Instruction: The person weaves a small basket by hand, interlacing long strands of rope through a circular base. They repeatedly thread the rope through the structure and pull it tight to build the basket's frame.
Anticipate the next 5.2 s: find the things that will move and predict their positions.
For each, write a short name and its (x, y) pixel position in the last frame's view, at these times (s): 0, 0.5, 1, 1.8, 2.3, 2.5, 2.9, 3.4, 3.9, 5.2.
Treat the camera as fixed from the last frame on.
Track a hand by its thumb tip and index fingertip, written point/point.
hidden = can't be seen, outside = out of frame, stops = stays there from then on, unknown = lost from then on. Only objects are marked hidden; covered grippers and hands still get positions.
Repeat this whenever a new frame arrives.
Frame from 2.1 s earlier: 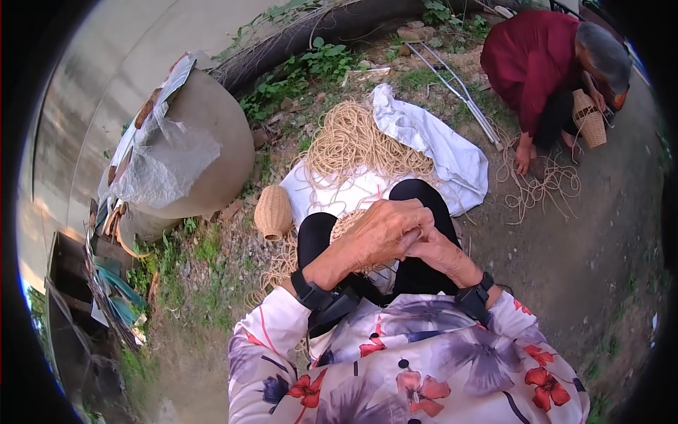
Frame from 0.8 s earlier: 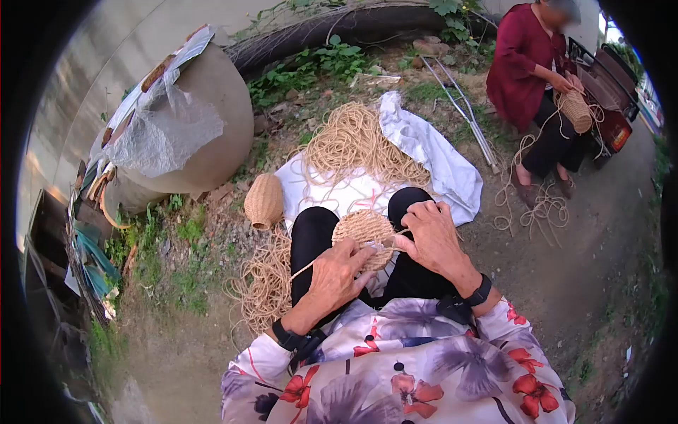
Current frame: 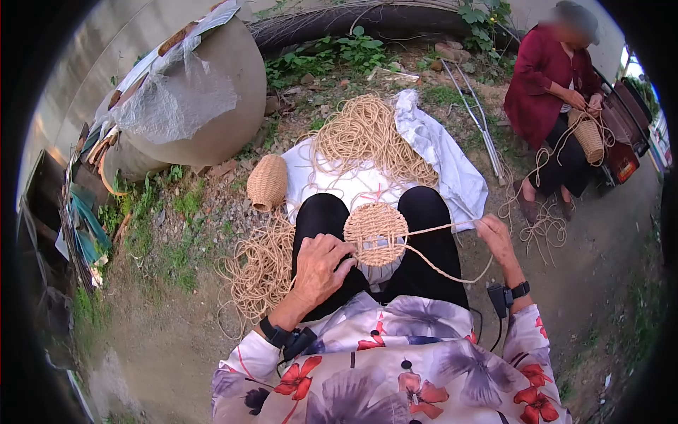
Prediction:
partly woven rope basket: (376, 234) (376, 233) (379, 233) (391, 233) (384, 232) (385, 232) (407, 231) (407, 231) (407, 231) (375, 228)
weaving strand of tan rope: (434, 228) (426, 233) (414, 234) (454, 228) (446, 226) (448, 226) (450, 203) (457, 215) (456, 206) (408, 236)
left hand: (352, 263)/(351, 251) (352, 262)/(353, 251) (361, 256)/(364, 248) (397, 241)/(402, 236) (395, 240)/(399, 235) (395, 241)/(398, 235) (431, 219)/(431, 187) (310, 203)/(313, 218) (379, 209)/(388, 218) (399, 239)/(399, 236)
right hand: (476, 228)/(477, 233) (441, 239)/(442, 238) (418, 237)/(424, 230) (456, 240)/(457, 241) (410, 244)/(402, 242) (407, 245)/(402, 244) (432, 218)/(415, 226) (562, 195)/(555, 201) (477, 268)/(479, 273) (409, 239)/(416, 237)

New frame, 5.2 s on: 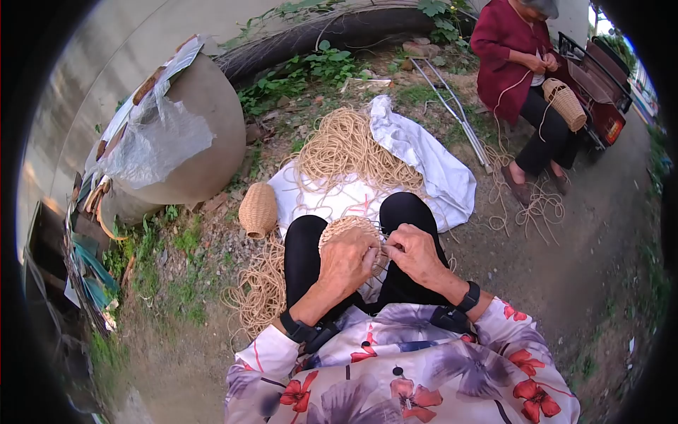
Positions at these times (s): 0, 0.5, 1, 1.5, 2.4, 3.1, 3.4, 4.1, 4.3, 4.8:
weaving strand of tan rope: (385, 246) (379, 246) (384, 252) (397, 245) (357, 255) (417, 249) (417, 248) (319, 261) (323, 268) (287, 263)
left hand: (375, 250)/(375, 247) (365, 249)/(369, 244) (370, 252)/(370, 248) (374, 258)/(377, 252) (339, 259)/(339, 255) (346, 263)/(348, 258) (347, 261)/(349, 257) (312, 263)/(311, 262) (312, 273)/(311, 272) (275, 272)/(265, 261)
right hand: (388, 248)/(394, 245) (397, 255)/(380, 250) (396, 246)/(384, 253) (424, 232)/(409, 232) (367, 251)/(370, 249) (363, 255)/(357, 244) (364, 255)/(355, 242) (392, 228)/(390, 211) (404, 228)/(402, 216) (315, 270)/(303, 253)

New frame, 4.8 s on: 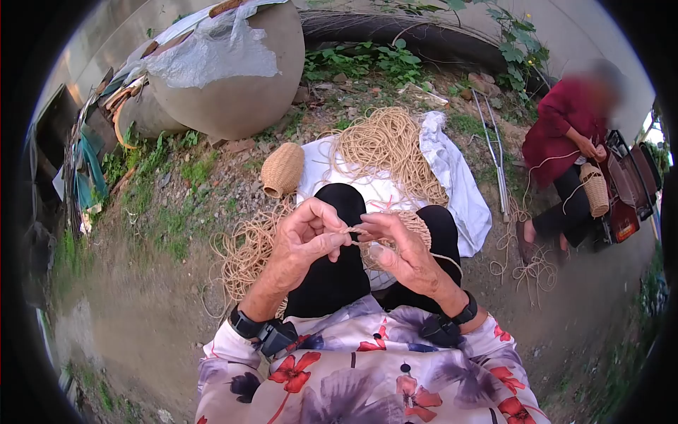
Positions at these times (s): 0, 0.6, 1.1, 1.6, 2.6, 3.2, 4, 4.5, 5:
weaving strand of tan rope: (353, 230) (369, 245) (378, 253) (336, 250) (326, 245) (350, 247) (353, 259) (357, 263) (360, 248)
left hand: (341, 234)/(331, 220) (360, 254)/(362, 229) (376, 253)/(374, 235) (311, 245)/(308, 232) (261, 241)/(258, 241) (337, 244)/(334, 242) (341, 263)/(339, 263) (349, 272)/(346, 268) (353, 273)/(355, 273)
right hand: (375, 247)/(368, 226) (395, 247)/(398, 248) (384, 248)/(387, 249) (424, 283)/(422, 272) (457, 248)/(446, 244) (456, 249)/(445, 246) (406, 261)/(404, 253) (383, 268)/(378, 255) (393, 243)/(400, 240)

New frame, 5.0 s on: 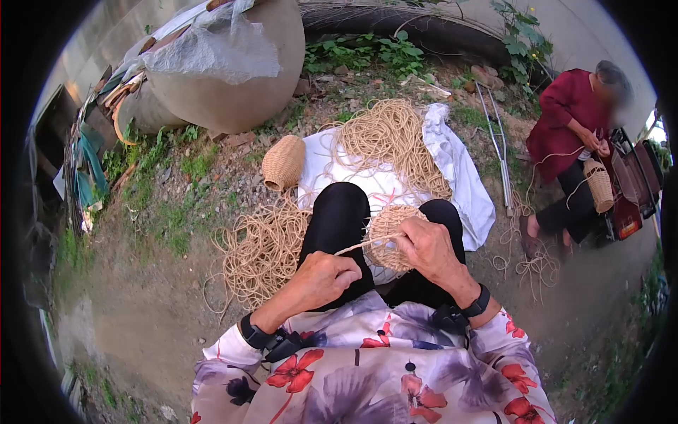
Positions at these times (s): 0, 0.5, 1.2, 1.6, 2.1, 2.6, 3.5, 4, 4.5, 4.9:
weaving strand of tan rope: (362, 244) (338, 228) (332, 250) (333, 251) (330, 240) (295, 244) (338, 245) (339, 227) (337, 236) (335, 235)
left hand: (356, 269)/(357, 269) (374, 244)/(360, 241) (368, 240)/(365, 218) (372, 243)/(367, 222) (353, 247)/(354, 232) (214, 244)/(214, 241) (310, 266)/(311, 265) (379, 247)/(368, 220) (381, 239)/(366, 214) (379, 248)/(379, 218)
right hand: (397, 238)/(404, 235) (395, 236)/(405, 234) (381, 249)/(383, 245) (383, 240)/(385, 236) (383, 238)/(382, 231) (418, 232)/(415, 230) (405, 251)/(416, 251) (407, 245)/(419, 246) (382, 238)/(387, 235) (382, 242)/(385, 239)

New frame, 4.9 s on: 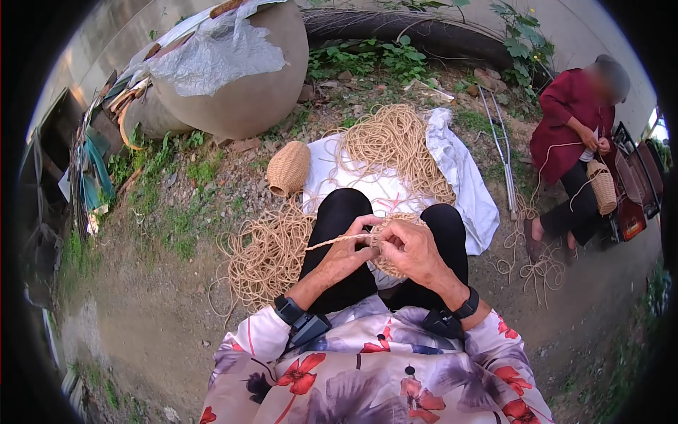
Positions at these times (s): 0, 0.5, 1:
right hand: (384, 246)/(386, 243) (385, 247)/(385, 242) (397, 249)/(402, 247)

